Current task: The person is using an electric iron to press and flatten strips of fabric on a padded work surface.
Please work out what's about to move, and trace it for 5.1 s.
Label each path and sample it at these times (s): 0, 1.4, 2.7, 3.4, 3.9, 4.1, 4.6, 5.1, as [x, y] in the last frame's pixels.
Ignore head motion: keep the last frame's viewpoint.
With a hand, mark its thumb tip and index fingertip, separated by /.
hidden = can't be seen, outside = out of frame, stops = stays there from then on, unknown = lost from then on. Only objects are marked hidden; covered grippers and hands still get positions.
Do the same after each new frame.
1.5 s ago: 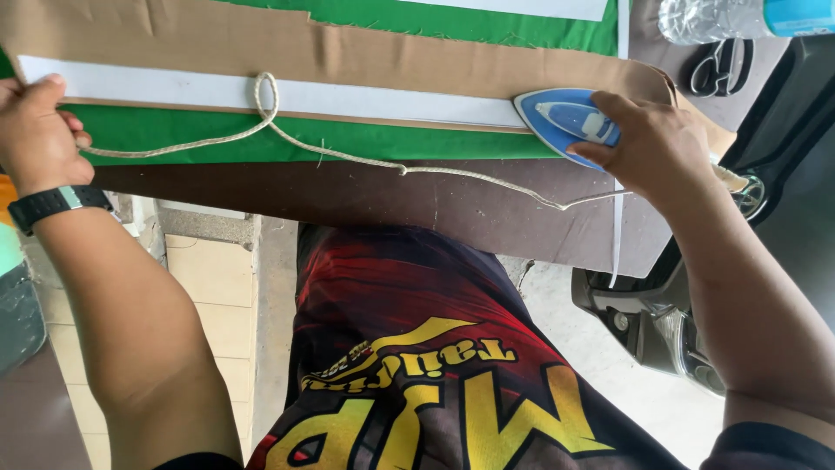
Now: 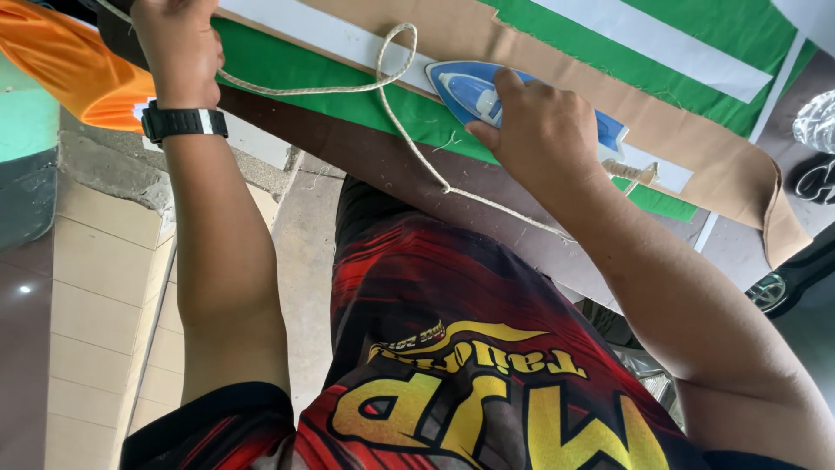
blue and white electric iron: [502, 104] [258, 2] [203, 7] [215, 8] [289, 44] [250, 28] [220, 20] [209, 0]
white braided power cord: [444, 187] [231, 144] [238, 153] [237, 154] [237, 152] [236, 155] [230, 153] [166, 145]
left hand: outside/[194, 18] [102, 33]/[86, 46] [169, 32]/[168, 53] [168, 34]/[168, 54] [170, 35]/[169, 54] [170, 35]/[168, 54] [166, 34]/[165, 52] [60, 26]/[79, 39]
right hand: [473, 128]/[510, 89] [236, 25]/outside outside [191, 4]/outside [272, 48]/outside [229, 29]/outside [194, 9]/outside outside

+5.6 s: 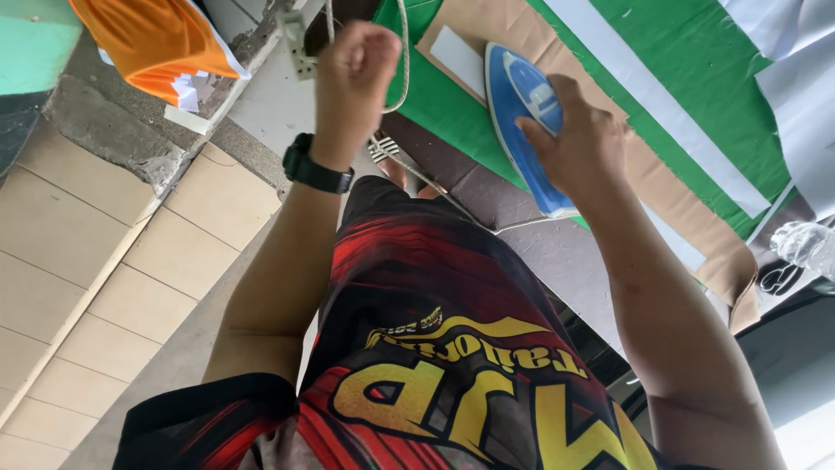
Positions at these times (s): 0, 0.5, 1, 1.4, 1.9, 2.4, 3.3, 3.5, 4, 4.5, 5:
blue and white electric iron: [535, 124] [547, 134] [584, 160] [629, 202] [620, 191] [645, 206] [697, 257] [706, 267] [711, 270] [663, 214] [716, 258]
white braided power cord: [391, 154] [430, 175] [444, 186] [460, 175] [463, 179] [446, 175] [529, 207] [541, 218] [529, 227] [495, 236] [508, 214]
left hand: [392, 41]/[394, 46] [457, 94]/[462, 64] [467, 91]/[459, 55] [485, 91]/[450, 46] [487, 89]/[453, 45] [467, 81]/[435, 43] [424, 85]/[409, 58] [453, 83]/[446, 70] [463, 74]/[449, 53] [468, 71]/[453, 55] [465, 68]/[454, 59]
right hand: [521, 118]/[550, 83] [534, 136]/[564, 101] [572, 170]/[603, 133] [618, 209]/[643, 176] [603, 200]/[629, 166] [629, 220]/[651, 186] [689, 271]/[707, 236] [701, 281]/[719, 248] [704, 284]/[718, 251] [626, 221]/[653, 197] [689, 265]/[711, 234]

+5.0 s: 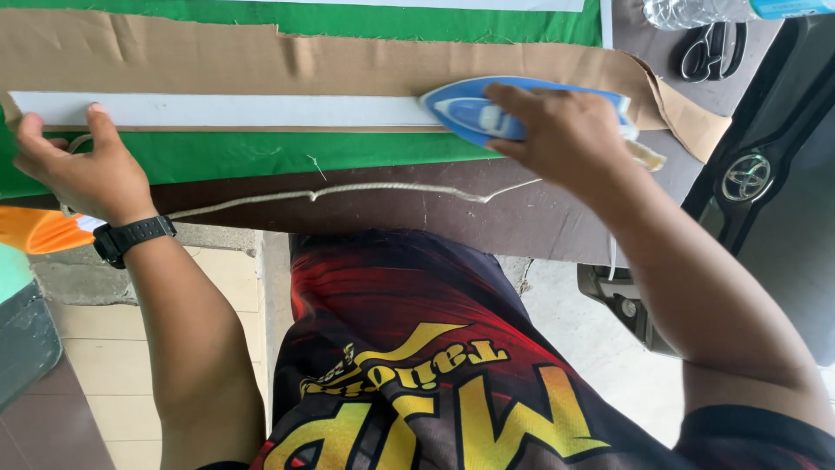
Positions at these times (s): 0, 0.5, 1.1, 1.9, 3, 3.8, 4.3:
blue and white electric iron: [515, 115] [580, 122] [490, 128] [265, 127] [13, 108] outside outside
white braided power cord: [313, 195] [352, 189] [317, 212] [211, 236] [153, 241] [112, 254] [123, 254]
left hand: [91, 110]/[43, 119] [42, 132]/[34, 138] outside outside [38, 158]/[9, 133] [0, 173]/outside [1, 173]/outside
right hand: [487, 144]/[491, 89] [571, 149]/[574, 95] [470, 154]/[473, 97] [252, 156]/[246, 96] [13, 136]/outside outside outside

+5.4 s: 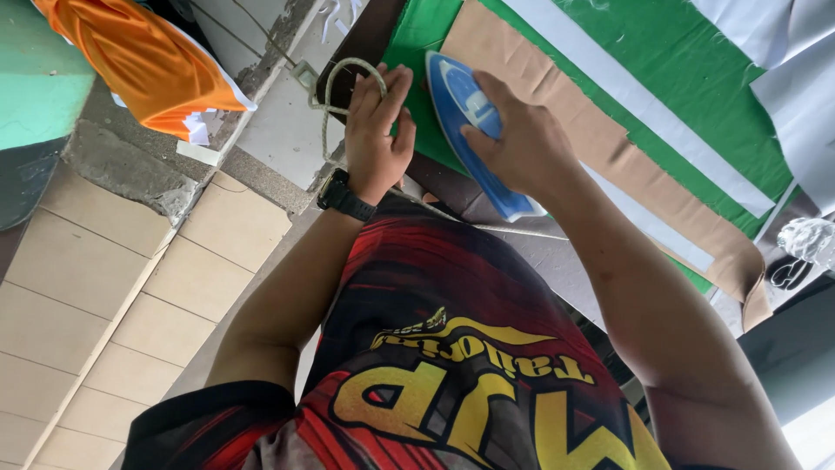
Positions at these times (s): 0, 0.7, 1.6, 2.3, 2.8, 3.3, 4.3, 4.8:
blue and white electric iron: [480, 131] [517, 154] [560, 182] [653, 243] [621, 212] [683, 264] [722, 324] [669, 336]
long tan fabric strip: [607, 150] [607, 150] [607, 150] [607, 150] [607, 150] [607, 150] [602, 170] [597, 169]
white interfacing strip: [598, 183] [598, 183] [598, 183] [598, 183] [598, 183] [598, 183] [648, 205] [648, 206]
white braided power cord: [470, 226] [495, 228] [499, 242] [513, 256] [501, 257] [497, 260] [518, 267] [512, 268]
left hand: [403, 110]/[409, 77] [453, 128]/[453, 87] [492, 127]/[481, 90] [487, 107]/[452, 79] [450, 104]/[420, 88] [446, 93]/[403, 78] [427, 94]/[421, 83] [427, 87]/[419, 71]
right hand: [468, 132]/[480, 78] [514, 162]/[525, 110] [571, 200]/[579, 150] [671, 261]/[678, 219] [644, 234]/[651, 187] [706, 277]/[716, 239] [755, 332]/[763, 306] [691, 353]/[705, 324]

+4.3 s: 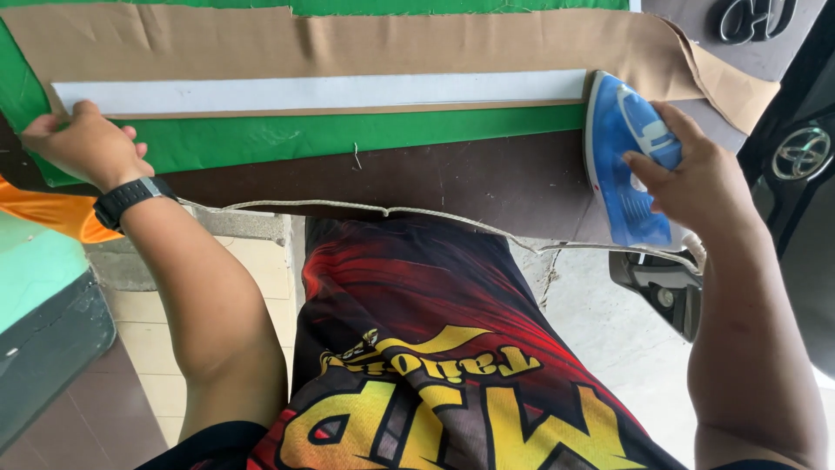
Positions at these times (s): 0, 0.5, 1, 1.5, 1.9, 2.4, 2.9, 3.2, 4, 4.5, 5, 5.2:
blue and white electric iron: [635, 159] [576, 209] [592, 215] stops
long tan fabric strip: [391, 52] [390, 55] [379, 49] [359, 52] [346, 109] [367, 102] [371, 108] stops
white interfacing strip: [333, 93] [331, 94] [314, 92] [301, 88] hidden hidden hidden hidden hidden hidden hidden hidden
white interfacing strip: outside outside outside outside outside outside outside outside outside [198, 35] [285, 87] [249, 92]
white braided power cord: [386, 210] [378, 215] [372, 210] [366, 203] [371, 202] [376, 206] [373, 211] [370, 201] [293, 197] [297, 199] [262, 207] [262, 208]
left hand: [80, 125]/[61, 120] [64, 121]/[44, 112] [73, 137]/[45, 98] [26, 119]/[12, 115] outside [36, 86]/[39, 92] [36, 91]/[41, 98] [10, 100]/[5, 91] outside [30, 156]/[14, 148] [115, 127]/[75, 119] [127, 120]/[80, 109]
right hand: [631, 161]/[647, 111] [568, 229]/[581, 179] [574, 109]/[583, 85] [610, 76]/[604, 67] [696, 70]/[676, 67] [694, 91]/[682, 92] [763, 57]/[770, 50] [588, 10]/[590, 12] outside [280, 40]/[268, 35] [421, 74]/[419, 78] [388, 86]/[387, 90]

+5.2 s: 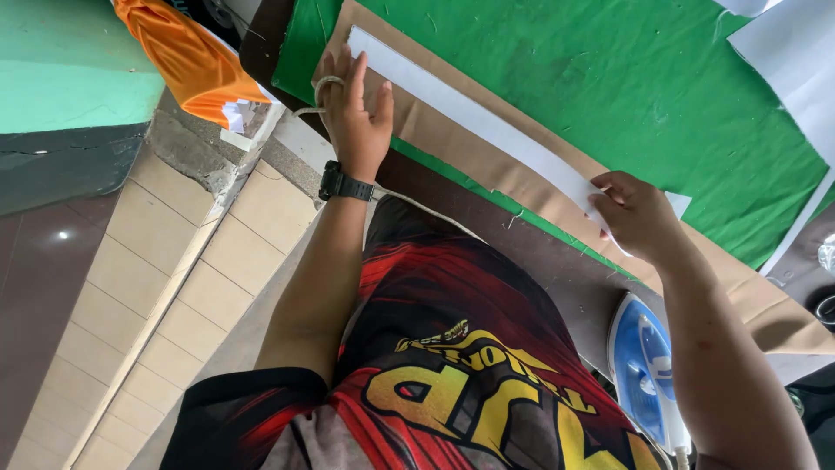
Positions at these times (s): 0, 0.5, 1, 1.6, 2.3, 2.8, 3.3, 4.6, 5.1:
blue and white electric iron: [647, 368] [647, 368] [647, 368] [647, 368] [647, 368] [647, 368] [647, 368] [648, 367] [657, 269]
white interfacing strip: [496, 131] [503, 125] [507, 124] [497, 119] [536, 141] [536, 145] [540, 156] [538, 144] [536, 141]
white braided power cord: [424, 209] [430, 205] [432, 209] [432, 208] [486, 241] [470, 229] [445, 217] [499, 253] [503, 253]
left hand: [383, 83]/[364, 56] [397, 70]/[371, 38] [399, 72]/[376, 40] [410, 70]/[370, 37] [408, 66]/[375, 35] [408, 66]/[374, 36] [412, 74]/[377, 39] [414, 69]/[373, 35] [415, 67]/[374, 35]
right hand: [599, 197]/[589, 196] [604, 190]/[597, 188] [612, 190]/[601, 191] [603, 184]/[595, 183] [723, 263]/[721, 258] [717, 261]/[730, 259] [705, 261]/[725, 260] [651, 396]/[668, 347] [654, 290]/[681, 247]

